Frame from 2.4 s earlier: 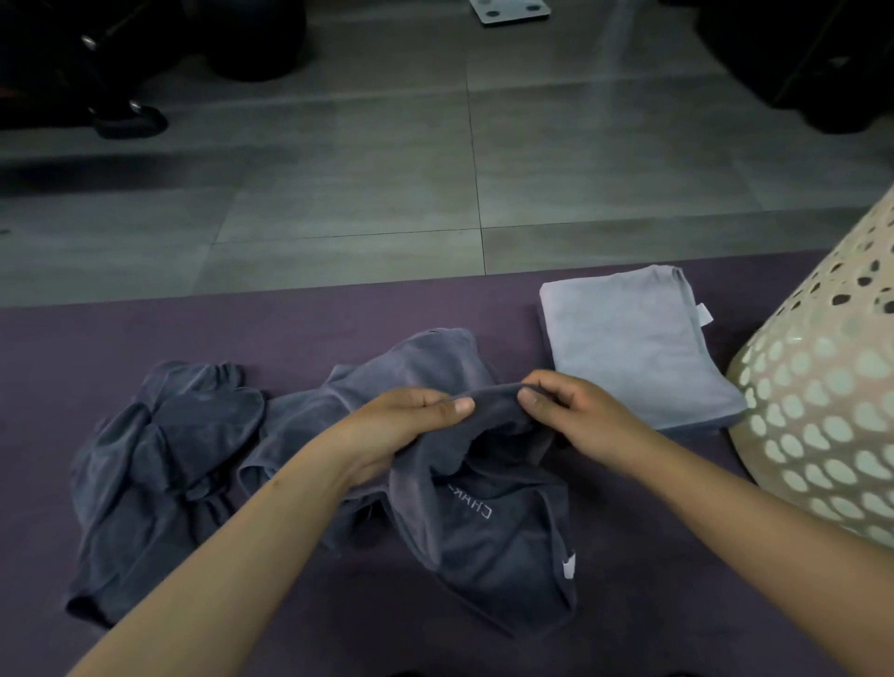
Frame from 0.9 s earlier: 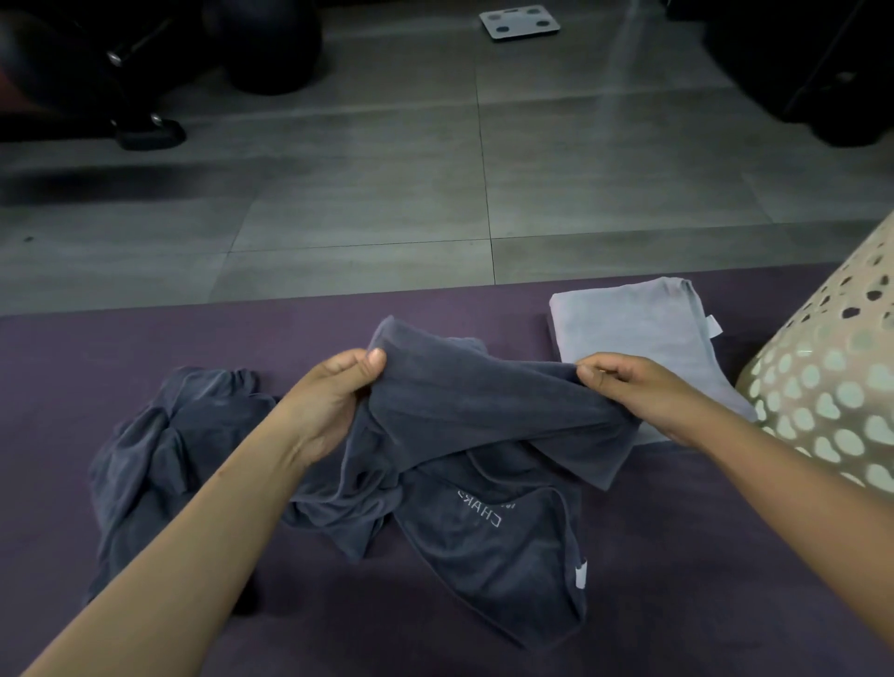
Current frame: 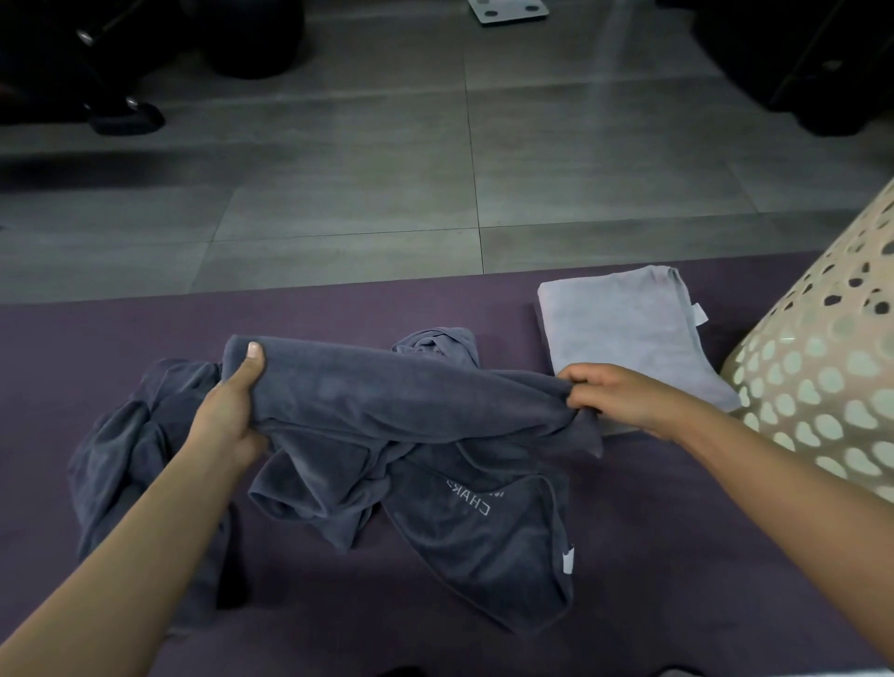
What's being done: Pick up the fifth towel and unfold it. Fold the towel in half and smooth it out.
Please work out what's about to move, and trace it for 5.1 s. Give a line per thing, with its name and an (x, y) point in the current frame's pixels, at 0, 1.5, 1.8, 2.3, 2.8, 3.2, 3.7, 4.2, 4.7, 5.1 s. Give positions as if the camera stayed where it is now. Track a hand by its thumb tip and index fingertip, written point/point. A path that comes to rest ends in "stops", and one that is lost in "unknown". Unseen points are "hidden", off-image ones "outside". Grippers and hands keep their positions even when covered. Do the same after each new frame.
dark gray towel with white logo: (440, 440) (424, 431) (435, 458) (438, 487) (424, 490) (417, 490) (261, 443) (216, 417) (343, 123) (397, 132)
dark gray towel with white logo: (433, 346) (433, 346) (433, 346) (433, 346) (433, 346) (433, 346) (135, 333) (162, 333) (230, 352) (255, 370)
left hand: (261, 337)/(283, 363) (220, 351)/(254, 377) (258, 409)/(282, 429) (313, 427)/(318, 459) (323, 460)/(318, 482) (315, 461)/(326, 478) (116, 407)/(153, 422) (85, 397)/(124, 423) (177, 27)/(253, 66) (239, 33)/(304, 70)
right hand: (566, 402)/(550, 403) (580, 325)/(610, 358) (566, 365)/(549, 388) (516, 392)/(513, 404) (422, 395)/(430, 397) (441, 386)/(443, 390) (307, 334)/(293, 342) (266, 311)/(262, 322) (491, 41)/(440, 87) (567, 35)/(524, 66)

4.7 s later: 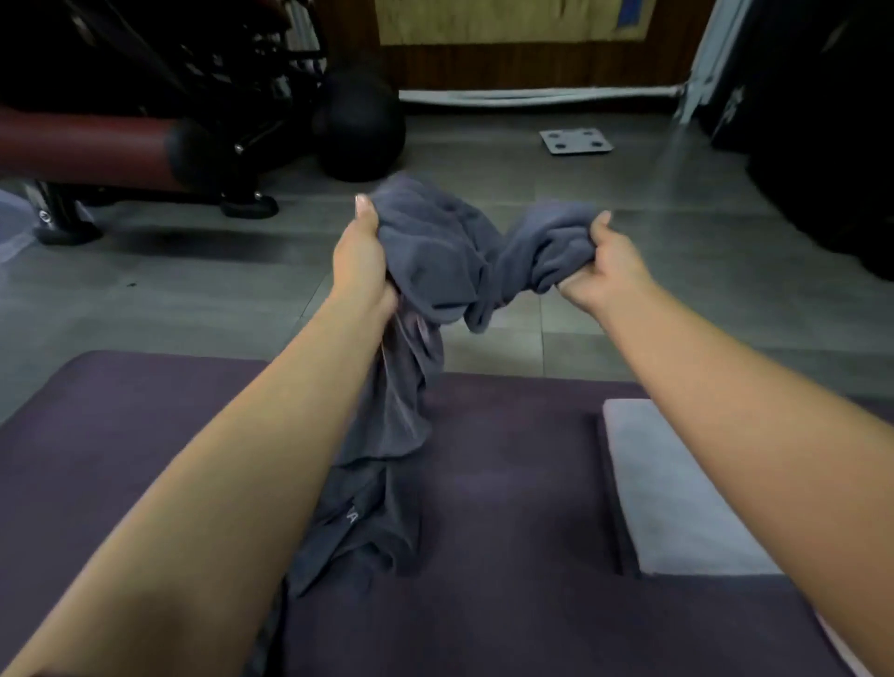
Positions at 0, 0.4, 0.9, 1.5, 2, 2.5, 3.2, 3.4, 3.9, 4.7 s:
dark gray towel with white logo: (468, 258) (518, 274) (506, 501) (492, 541) (492, 541) (480, 556) (471, 556) (466, 563) (473, 565) (472, 579)
left hand: (368, 191)/(411, 216) (415, 202)/(452, 224) (411, 474)/(410, 504) (418, 497)/(403, 509) (408, 482)/(412, 505) (368, 534)/(361, 559) (372, 471)/(379, 496) (322, 512)/(331, 524) (417, 488)/(400, 484) (412, 496)/(398, 481)
right hand: (599, 210)/(547, 234) (669, 216)/(630, 236) (632, 482)/(627, 504) (558, 523)/(556, 509) (549, 481)/(554, 505) (559, 604)/(581, 626) (557, 494)/(566, 508) (583, 553)/(589, 586) (508, 518)/(512, 497) (505, 518)/(514, 482)

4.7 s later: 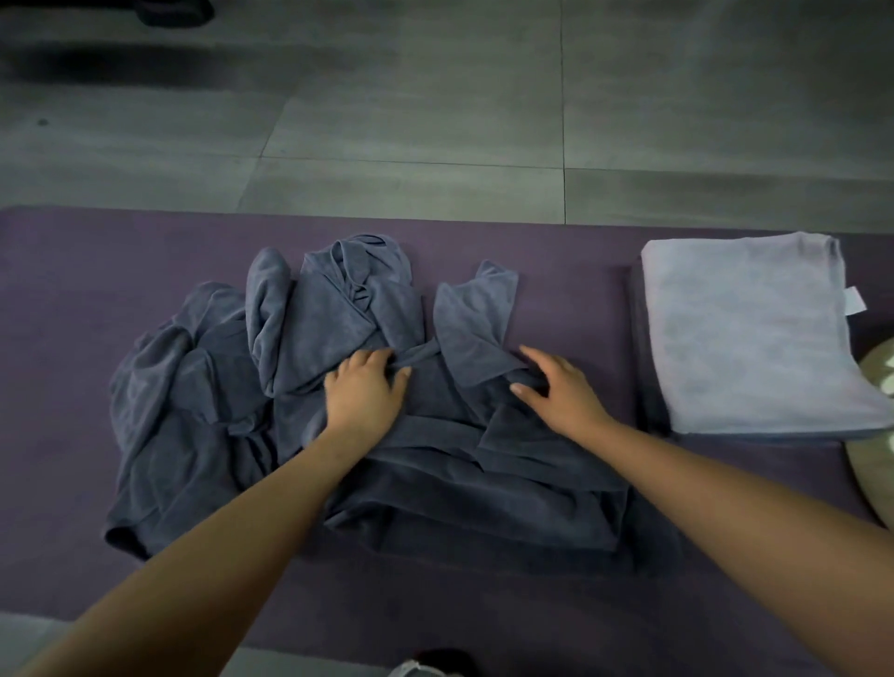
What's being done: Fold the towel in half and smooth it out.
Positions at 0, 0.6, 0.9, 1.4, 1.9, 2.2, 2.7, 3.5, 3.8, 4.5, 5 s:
dark gray towel with white logo: (475, 447) (475, 436) (484, 439) (478, 435) (471, 419) (461, 382) (463, 397) (461, 401) (466, 414) stops
left hand: (404, 365)/(387, 349) (334, 372)/(341, 412) (378, 339)/(372, 365) (417, 286)/(406, 298) (374, 244)/(379, 255) (325, 163)/(337, 177) (404, 330)/(403, 316) (399, 503)/(396, 501) (391, 488)/(382, 495) (437, 560)/(434, 551) (429, 547)/(426, 552)
right hand: (513, 385)/(523, 347) (582, 342)/(589, 364) (546, 371)/(576, 346) (550, 361)/(559, 363) (578, 287)/(577, 292) (586, 203)/(589, 195) (532, 397)/(525, 375) (542, 485)/(553, 492) (538, 472)/(554, 489) (519, 557)/(519, 544) (518, 551)/(529, 551)

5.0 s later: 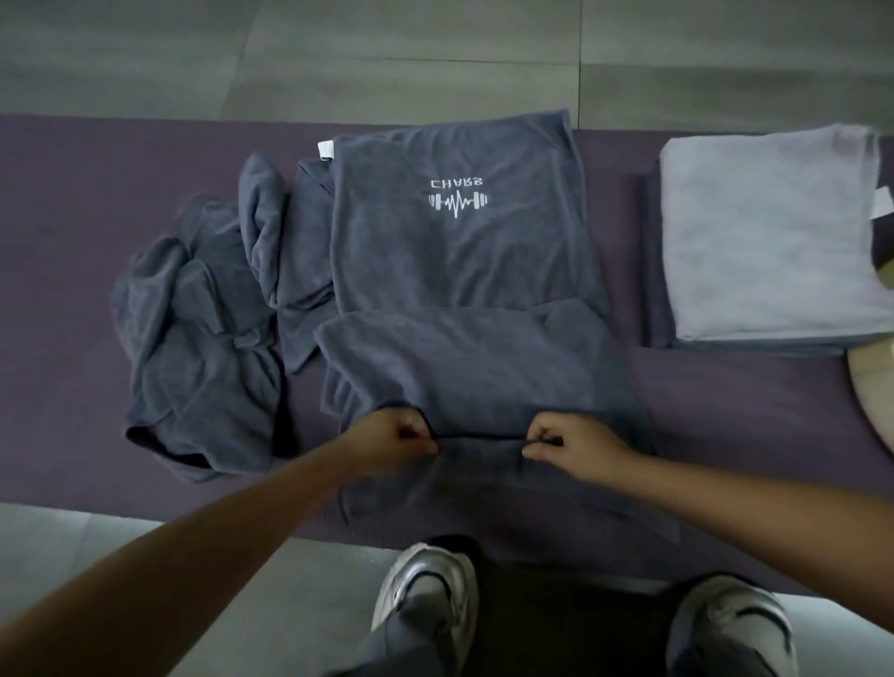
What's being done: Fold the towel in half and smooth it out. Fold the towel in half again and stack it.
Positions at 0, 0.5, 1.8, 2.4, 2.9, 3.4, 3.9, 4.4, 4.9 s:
dark gray towel with white logo: (468, 321) (473, 290) (470, 278) (476, 378) (480, 356) (473, 361) (463, 359) (463, 327) (462, 331)
left hand: (435, 447)/(432, 450) (436, 347)/(418, 354) (367, 264)/(366, 304) (350, 359)/(357, 388) (342, 188)/(346, 221) (372, 191)/(358, 213) (328, 176)/(335, 199) (281, 153)/(282, 171) (351, 247)/(339, 236)
right hand: (520, 451)/(531, 450) (530, 369)/(538, 357) (566, 280)/(571, 286) (597, 389)/(619, 405) (586, 222)/(592, 237) (568, 246)/(575, 246) (574, 241)/(578, 240) (630, 146)/(626, 134) (547, 280)/(553, 252)

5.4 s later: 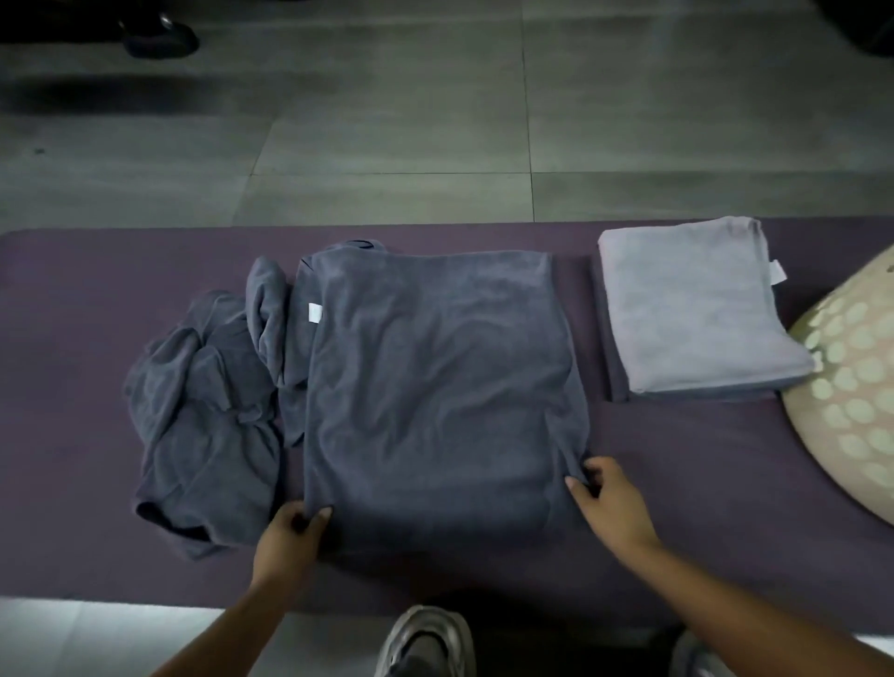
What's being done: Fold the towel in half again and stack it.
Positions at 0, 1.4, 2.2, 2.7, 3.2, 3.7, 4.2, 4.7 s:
dark gray towel with white logo: (444, 398) (453, 415) (428, 383) (439, 352) (442, 352) (444, 352) (490, 343) (505, 353)
left hand: (326, 513)/(317, 520) (295, 504)/(279, 529) (242, 336)/(273, 348) (325, 260)/(322, 267) (326, 291)/(310, 284) (337, 355)/(317, 366) (471, 311)/(461, 306) (479, 364)/(477, 343)
right hand: (567, 480)/(585, 467) (639, 492)/(642, 475) (604, 346)/(590, 349) (552, 304)/(551, 298) (536, 325)/(566, 288) (500, 385)/(507, 353) (548, 350)/(537, 337) (557, 368)/(564, 362)

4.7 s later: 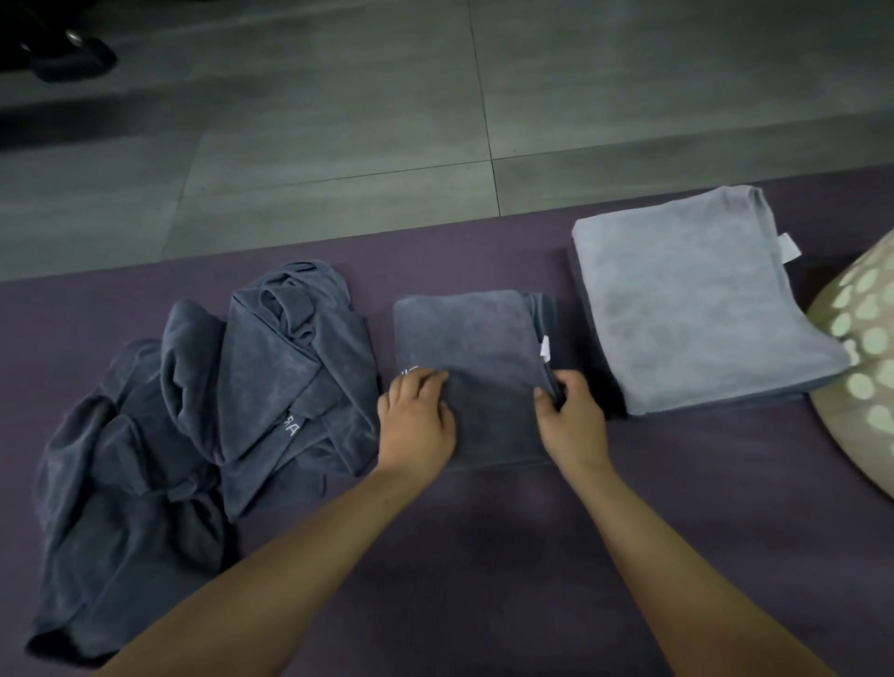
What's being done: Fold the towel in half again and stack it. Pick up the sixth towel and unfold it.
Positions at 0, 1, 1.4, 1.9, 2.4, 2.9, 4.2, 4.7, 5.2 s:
dark gray towel with white logo: (475, 377) (485, 380) (469, 380) (654, 248) (680, 296) (676, 298) (694, 297) stops
dark gray towel with white logo: (279, 384) (279, 384) (279, 384) (279, 384) (279, 384) (279, 384) (291, 373) (336, 387) (446, 454)
left hand: (442, 398)/(440, 370) (448, 407)/(420, 365) (429, 376)/(429, 362) (613, 257)/(598, 230) (636, 327)/(613, 286) (678, 336)/(653, 266) (297, 455)/(257, 419) (358, 465)/(333, 440) (446, 459)/(395, 416)
right hand: (537, 389)/(545, 380) (530, 382)/(581, 350) (514, 379)/(537, 365) (738, 235)/(776, 206) (786, 279)/(811, 254) (695, 287)/(709, 235) (369, 423)/(386, 397) (423, 332)/(429, 352) (532, 392)/(553, 413)

